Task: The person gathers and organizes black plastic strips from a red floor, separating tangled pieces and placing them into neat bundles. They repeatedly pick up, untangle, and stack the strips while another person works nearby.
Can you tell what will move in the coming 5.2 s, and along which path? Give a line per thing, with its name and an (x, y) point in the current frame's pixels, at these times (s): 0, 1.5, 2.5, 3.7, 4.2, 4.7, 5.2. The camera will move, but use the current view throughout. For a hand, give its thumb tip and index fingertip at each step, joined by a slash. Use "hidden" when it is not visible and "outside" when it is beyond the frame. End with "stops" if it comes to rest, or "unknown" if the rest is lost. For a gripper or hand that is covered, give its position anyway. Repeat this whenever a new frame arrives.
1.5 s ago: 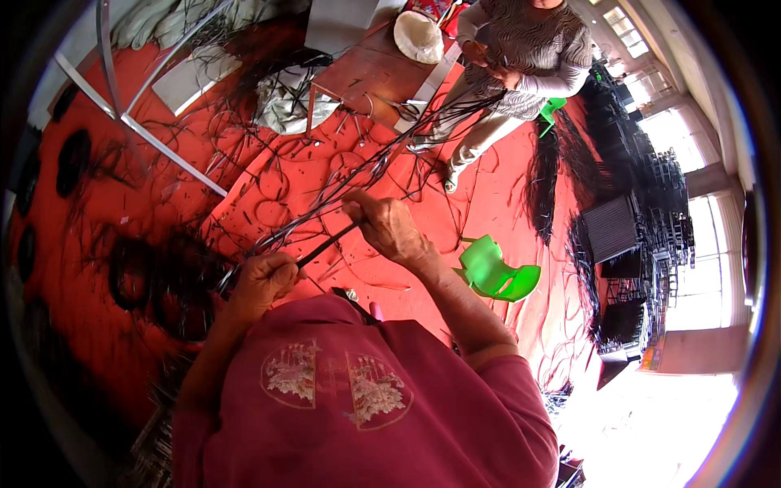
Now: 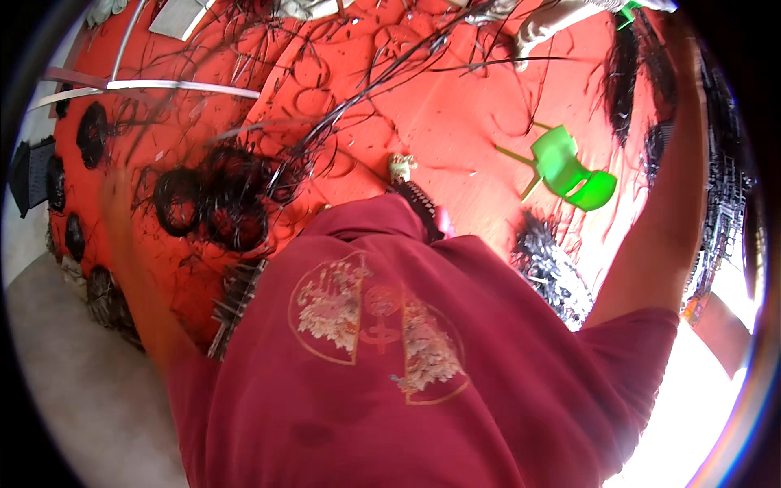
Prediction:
tangled bunch of black plastic strips: (287, 171) (387, 114) (375, 85) outside outside (505, 24) outside
left hand: (122, 184)/(120, 179) (193, 345)/(195, 347) (318, 267)/(316, 272) outside outside (531, 11)/(524, 4) outside

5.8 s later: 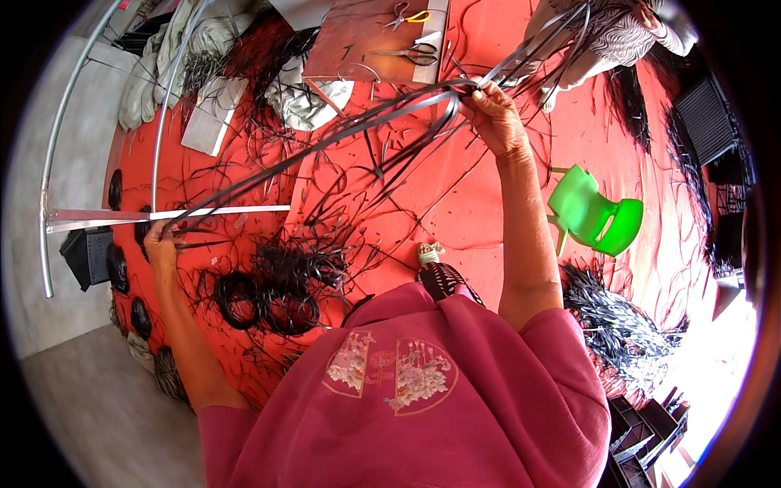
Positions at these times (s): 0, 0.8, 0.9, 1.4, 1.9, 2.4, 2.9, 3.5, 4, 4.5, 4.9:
tangled bunch of black plastic strips: (372, 122) (414, 138) (403, 130) (412, 115) (413, 113) (441, 127) (452, 92) (446, 96) (321, 179) (247, 290) (216, 335)
left hand: (173, 229)/(176, 223) (432, 114)/(434, 103) (415, 103)/(419, 98) (420, 83)/(420, 84) (417, 89)/(416, 70) (346, 196)/(331, 187) (195, 261)/(196, 256) (445, 106)/(445, 106) (209, 180)/(208, 179) (110, 442)/(110, 439) (162, 451)/(159, 445)
right hand: (477, 94)/(473, 84) (444, 110)/(441, 110) (447, 109)/(442, 111) (463, 72)/(455, 87) (462, 71)/(453, 84) (549, 53)/(547, 65) (526, 41)/(518, 43) (493, 71)/(477, 72) (642, 132)/(621, 95) (252, 271)/(242, 272) (174, 366)/(173, 359)

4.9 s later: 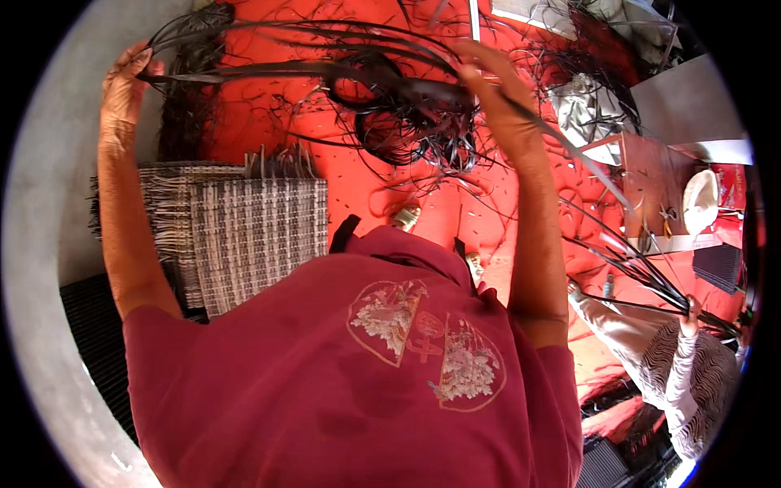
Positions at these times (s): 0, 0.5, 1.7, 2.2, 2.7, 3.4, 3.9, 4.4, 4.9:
tangled bunch of black plastic strips: (372, 76) (476, 154) (453, 129) (456, 122) (438, 122) stops
left hand: (148, 52)/(152, 42) (552, 183)/(574, 154) (467, 187)/(460, 183) (374, 70)/(383, 69) (325, 125)/(323, 129) (382, 158)/(378, 162) (380, 166)/(375, 171) (375, 166)/(372, 173) (383, 172)/(378, 177)
right hand: (475, 69)/(461, 56) (708, 255)/(679, 236) (581, 227)/(537, 211) (674, 430)/(665, 430) (466, 254)/(470, 251) (489, 294)/(484, 294) (469, 297)/(469, 299) stops

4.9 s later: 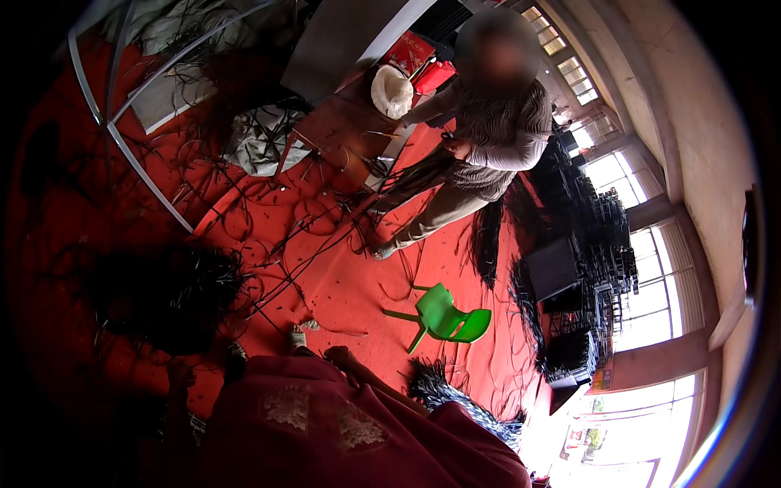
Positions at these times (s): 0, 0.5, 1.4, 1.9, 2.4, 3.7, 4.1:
left hand: (184, 359)/(186, 366) (177, 357)/(181, 367) (187, 353)/(189, 356) (187, 352)/(189, 357) (188, 353)/(189, 357) (201, 346)/(202, 352) (277, 319)/(268, 310)
right hand: (326, 354)/(326, 356) (327, 356)/(328, 353) (325, 355)/(331, 355) (325, 355)/(331, 355) (327, 358)/(331, 356) (379, 332)/(375, 337) (383, 288)/(379, 280)

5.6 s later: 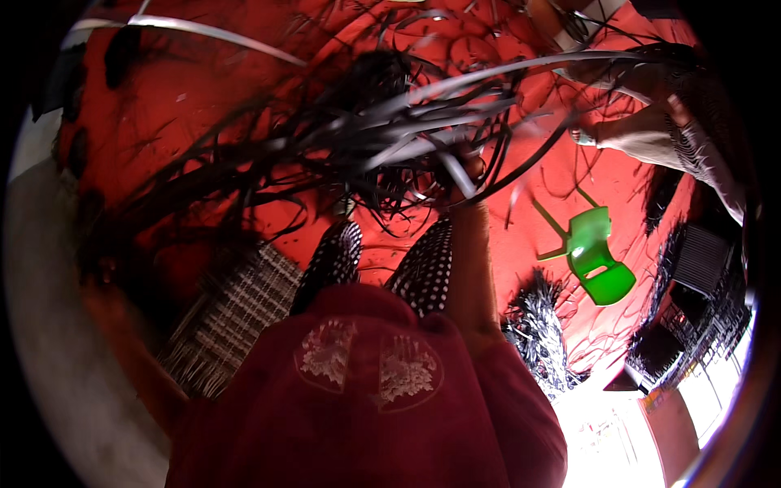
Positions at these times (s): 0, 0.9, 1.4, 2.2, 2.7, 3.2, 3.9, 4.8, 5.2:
tangled bunch of black plastic strips: (354, 134) (389, 158) (387, 157) (268, 208) (315, 191) (374, 163) (413, 168) (381, 184) (355, 186)
left hand: (114, 268)/(90, 255) (461, 202)/(453, 200) (311, 190)/(321, 189) (191, 321)/(178, 300) (479, 163)/(486, 117) (367, 199)/(361, 218) (421, 184)/(421, 168) (381, 219)/(388, 231) (387, 227)/(384, 234)
right hand: (481, 146)/(464, 124) (436, 219)/(418, 205) (480, 235)/(483, 225) (581, 143)/(569, 139) (551, 299)/(502, 356) (599, 223)/(588, 218) (557, 214)/(526, 190) (582, 289)/(529, 304) (593, 318)/(524, 325)

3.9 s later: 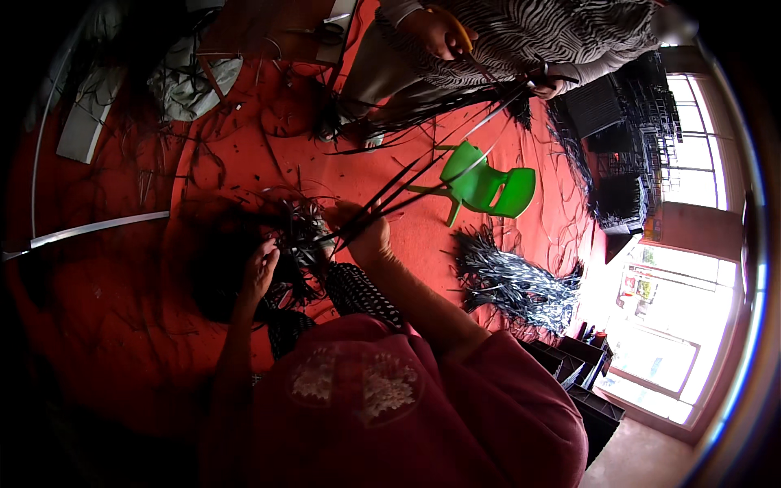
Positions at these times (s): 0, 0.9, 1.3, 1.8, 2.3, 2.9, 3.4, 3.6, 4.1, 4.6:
tangled bunch of black plastic strips: (275, 244) (242, 313) (223, 327) (221, 321) (140, 381) (114, 348) (177, 363) (201, 362) (217, 317) (218, 260)
left hand: (277, 254)/(273, 242) (249, 301)/(266, 305) (266, 302)/(271, 308) (284, 306)/(283, 302) (53, 323)/(68, 335) (59, 263)/(74, 285) (189, 329)/(144, 257) (206, 281)/(186, 243) (211, 240)/(206, 236) (160, 189)/(170, 195)
right hand: (380, 194)/(342, 199) (345, 249)/(305, 292) (334, 267)/(301, 308) (415, 222)/(395, 246) (620, 148)/(608, 133) (133, 282)/(129, 239) (45, 249)/(91, 294) (60, 243)/(102, 285) (219, 267)/(236, 253) (329, 242)/(319, 227)

